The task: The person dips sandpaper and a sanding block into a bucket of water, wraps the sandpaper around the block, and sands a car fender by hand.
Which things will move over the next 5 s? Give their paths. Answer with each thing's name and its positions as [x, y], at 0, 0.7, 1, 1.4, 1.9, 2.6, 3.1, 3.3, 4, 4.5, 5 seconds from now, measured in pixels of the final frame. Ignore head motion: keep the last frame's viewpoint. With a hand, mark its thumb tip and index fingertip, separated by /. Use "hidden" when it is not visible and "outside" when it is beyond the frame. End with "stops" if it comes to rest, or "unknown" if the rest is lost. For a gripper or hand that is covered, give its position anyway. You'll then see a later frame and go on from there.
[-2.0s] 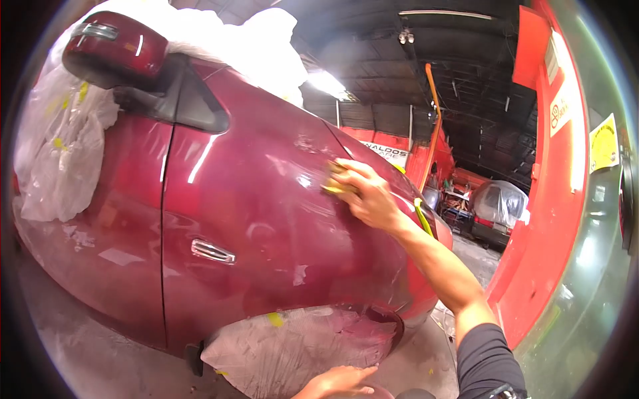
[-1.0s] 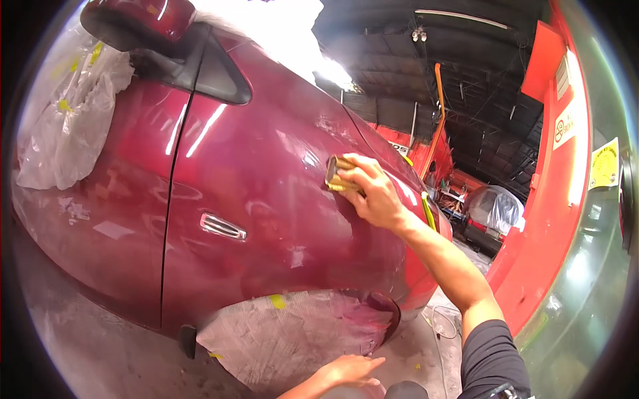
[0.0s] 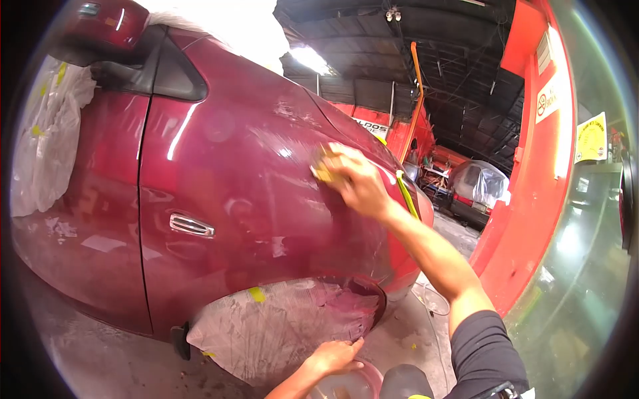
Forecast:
yellow sanding block: [326, 167] [302, 184] [281, 169] [259, 188] [295, 255] [284, 239] [264, 152] [308, 236] [332, 203] [345, 232] [312, 161]
gray sandpaper: [321, 160] [298, 177] [277, 162] [253, 185] [291, 250] [280, 233] [260, 144] [305, 229] [328, 197] [343, 226] [310, 155]
left hand: [360, 366]/[361, 339] [373, 371]/[375, 347] [371, 370]/[373, 346] [368, 368]/[369, 344] [374, 377]/[378, 352] [369, 376]/[373, 349] [372, 376]/[377, 350] [371, 380]/[376, 355] [367, 371]/[369, 347] stops
right hand: [331, 184]/[328, 170] [312, 191]/[306, 183] [304, 187]/[297, 178] [281, 206]/[271, 197] [304, 254]/[291, 247] [288, 234]/[281, 226] [282, 177]/[274, 167] [316, 226]/[304, 219] [339, 206]/[333, 196] [350, 226]/[343, 221] [328, 182]/[321, 170]

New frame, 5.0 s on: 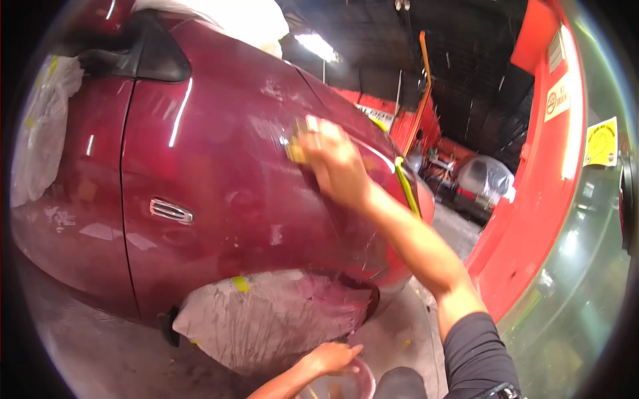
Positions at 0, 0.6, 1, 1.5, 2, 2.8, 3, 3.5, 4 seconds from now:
yellow sanding block: [299, 145] [332, 220] [329, 228] [292, 207] [271, 225] [289, 147] [294, 198] [313, 256] [312, 294]
gray sandpaper: [297, 138] [330, 212] [327, 220] [290, 199] [267, 219] [285, 140] [291, 189] [309, 248] [313, 297]
left hand: [355, 371]/[359, 346] [354, 365]/[357, 341] [358, 367]/[362, 343] [358, 370]/[363, 348] [361, 373]/[366, 350] [355, 371]/[360, 346] [355, 373]/[361, 347] [305, 297]/[310, 280] [296, 299]/[306, 295]
right hand: [315, 167]/[307, 155] [337, 211]/[333, 198] [337, 212]/[330, 203] [308, 214]/[300, 207] [301, 235]/[290, 228] [305, 165]/[296, 151] [309, 194]/[297, 183] [321, 271]/[315, 260] [350, 293]/[321, 274]

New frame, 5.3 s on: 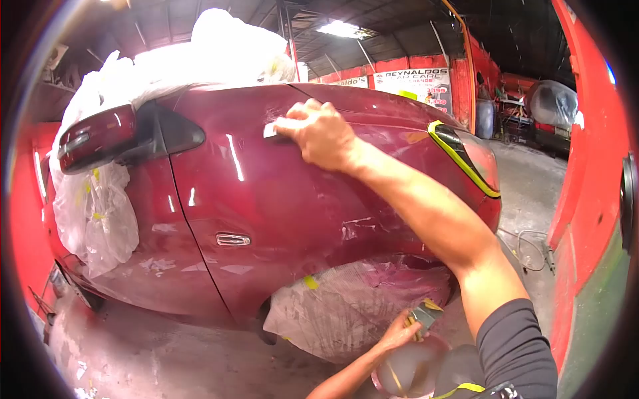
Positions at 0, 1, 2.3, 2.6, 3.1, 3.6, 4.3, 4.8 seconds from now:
yellow sanding block: [424, 316] [402, 313] [417, 328] [421, 321] [421, 323] [428, 320] [422, 318] [417, 321]
gray sandpaper: [423, 317] [402, 311] [420, 320] [416, 322] [419, 328] [426, 328] [421, 314] [415, 318]
left hand: [421, 320]/[420, 309] [397, 309]/[394, 300] [411, 321]/[413, 304] [416, 314]/[413, 296] [416, 317]/[410, 300] [420, 311]/[410, 297] [423, 311]/[414, 299] [417, 311]/[410, 302]
right hand: [300, 134]/[280, 123] [415, 319]/[414, 301] [417, 321]/[422, 313] [420, 316]/[416, 310] [417, 322]/[421, 307] [433, 304]/[419, 309] [425, 313]/[423, 305] [418, 316]/[416, 310]

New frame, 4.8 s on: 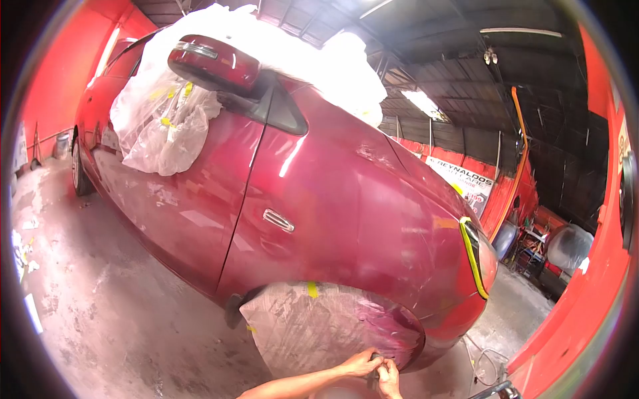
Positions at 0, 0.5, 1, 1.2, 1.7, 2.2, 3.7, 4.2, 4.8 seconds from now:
yellow sanding block: [375, 367] [374, 367] [371, 366] [370, 370] [383, 348] [399, 318] [352, 266] [318, 216] [339, 246]
gray sandpaper: [375, 364] [374, 365] [371, 364] [370, 368] [382, 346] [396, 314] [350, 261] [314, 212] [336, 241]
left hand: [382, 357]/[377, 349] [380, 355]/[375, 352] [376, 357]/[373, 356] [373, 356]/[372, 351] [385, 367]/[389, 348] [354, 361]/[353, 360] [374, 390]/[382, 378] stops
right hand: [378, 364]/[378, 360] [382, 359]/[379, 360] [366, 364]/[371, 361] [365, 366]/[369, 362] outside [401, 330]/[394, 314] [356, 269]/[342, 258] [329, 233]/[317, 220] [344, 242]/[336, 233]

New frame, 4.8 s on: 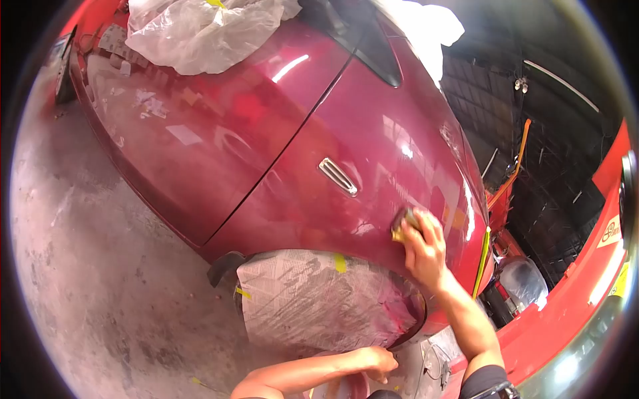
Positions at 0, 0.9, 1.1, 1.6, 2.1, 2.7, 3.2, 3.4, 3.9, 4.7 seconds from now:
yellow sanding block: [403, 226] [419, 141] [406, 225] [430, 151] [430, 152] [433, 122] [401, 191] [421, 129] [405, 196] [421, 208]
gray sandpaper: [401, 219] [418, 134] [405, 218] [431, 144] [432, 144] [436, 117] [404, 183] [426, 122] [407, 187] [423, 199]
left hand: [381, 381]/[384, 368] [380, 382]/[386, 370] [382, 383]/[390, 372] [380, 384]/[393, 371] [378, 387]/[390, 373] [380, 386]/[391, 374] [378, 388]/[386, 375] [377, 387]/[385, 373] [377, 389]/[385, 376] [370, 388]/[382, 375]
right hand: [409, 223]/[405, 211] [418, 165]/[419, 147] [414, 221]/[411, 210] [435, 165]/[434, 150] [432, 168]/[434, 154] [434, 144]/[432, 134] [411, 189]/[408, 181] [420, 149]/[419, 140] [408, 188]/[409, 182] [427, 207]/[427, 198]

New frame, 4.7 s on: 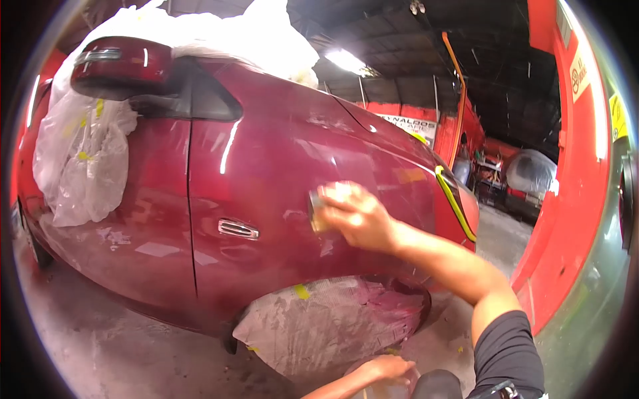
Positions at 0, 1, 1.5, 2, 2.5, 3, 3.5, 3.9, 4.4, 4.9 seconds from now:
yellow sanding block: [321, 211] [357, 164] [395, 219] [402, 213] [391, 194] [387, 219] [405, 260] [405, 249] [418, 329] [413, 333]
gray sandpaper: [318, 202] [354, 157] [394, 212] [401, 206] [388, 187] [385, 213] [402, 255] [402, 245] [414, 317] [412, 331]
left hand: [404, 381]/[413, 363] [409, 379]/[413, 362] [410, 378]/[415, 361] [407, 378]/[411, 361] [409, 375]/[412, 359] [411, 376]/[412, 362] [409, 372]/[413, 356] [409, 373]/[414, 358] [398, 315]/[409, 310] [413, 331]/[416, 309]
right hand: [328, 206]/[320, 199] [365, 182]/[359, 168] [401, 218]/[394, 204] [410, 212]/[404, 197] [396, 204]/[393, 189] [402, 233]/[394, 224] [400, 261]/[397, 255] [410, 254]/[404, 245] [426, 306]/[410, 306] [420, 318]/[406, 323]

